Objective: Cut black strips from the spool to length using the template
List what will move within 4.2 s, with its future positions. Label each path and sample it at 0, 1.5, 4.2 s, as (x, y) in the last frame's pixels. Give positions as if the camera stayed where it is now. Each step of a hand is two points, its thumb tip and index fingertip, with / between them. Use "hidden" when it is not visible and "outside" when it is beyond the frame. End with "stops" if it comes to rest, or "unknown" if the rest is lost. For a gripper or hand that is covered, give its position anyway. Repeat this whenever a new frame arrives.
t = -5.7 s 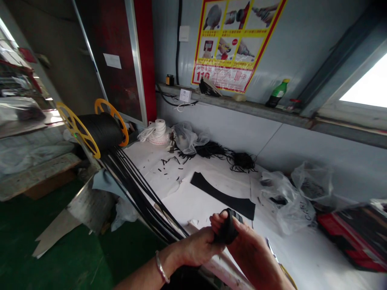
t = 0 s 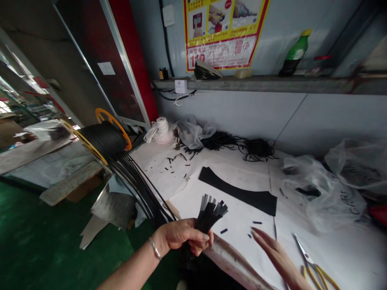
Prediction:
bundle of black strips: (204, 223) (197, 215) (229, 202)
left hand: (210, 245)/(211, 246) (194, 240)/(194, 238) (203, 191)/(200, 194)
right hand: (251, 234)/(243, 229) (195, 196)/(191, 205) (287, 217)/(285, 217)

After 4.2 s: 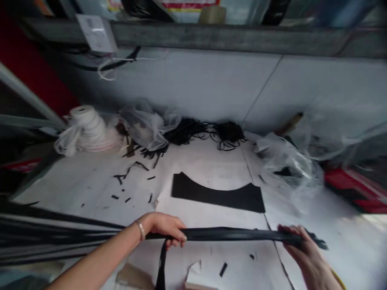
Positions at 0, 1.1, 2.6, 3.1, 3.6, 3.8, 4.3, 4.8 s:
bundle of black strips: (230, 234) (212, 209) (211, 215) (210, 216) (209, 214) (212, 216) (214, 225) (251, 239)
black curved template: (218, 197) (218, 197) (224, 201) (252, 208) (262, 208) stops
left hand: (190, 243)/(184, 244) (179, 209)/(174, 212) (177, 213)/(172, 215) (177, 214)/(173, 216) (180, 217)/(176, 220) (180, 219)/(175, 222) (179, 225)/(175, 228) (213, 245)/(204, 242)
right hand: (294, 222)/(298, 227) (271, 206)/(269, 209) (280, 205)/(279, 205) (310, 215)/(309, 212) (211, 232)/(209, 201) (198, 229)/(196, 201) (240, 228)/(236, 229) (299, 250)/(293, 252)

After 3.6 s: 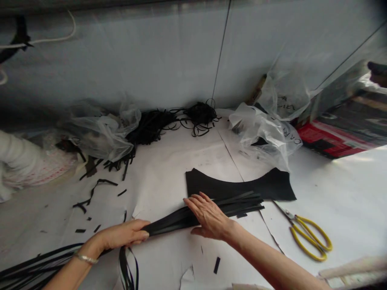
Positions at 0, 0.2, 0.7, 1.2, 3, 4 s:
bundle of black strips: (187, 217) (190, 218) (192, 230) (232, 231) (224, 201) (236, 201)
left hand: (151, 236)/(149, 239) (150, 240)/(147, 243) (142, 255)/(145, 253) (186, 263)/(178, 260) (193, 205)/(191, 210) (201, 213)/(200, 209)
right hand: (193, 236)/(185, 201) (178, 238)/(171, 206) (222, 219)/(219, 222) (281, 221)/(276, 224) (272, 198)/(269, 200) (271, 195)/(267, 196)

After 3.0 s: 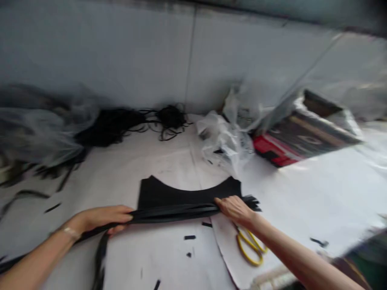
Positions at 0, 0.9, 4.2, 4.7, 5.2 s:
bundle of black strips: (178, 213) (192, 212) hidden (198, 216) (190, 217)
yellow-handled scissors: (247, 240) (247, 240) (266, 274) hidden hidden
left hand: (139, 219)/(139, 223) (145, 228)/(149, 222) unknown
right hand: (227, 208)/(224, 210) (229, 204)/(226, 205) outside/(261, 258) unknown

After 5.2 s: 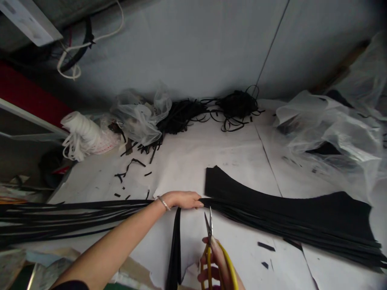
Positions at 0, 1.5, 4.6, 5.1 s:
bundle of black strips: (266, 223) (258, 216) (256, 210) (253, 210)

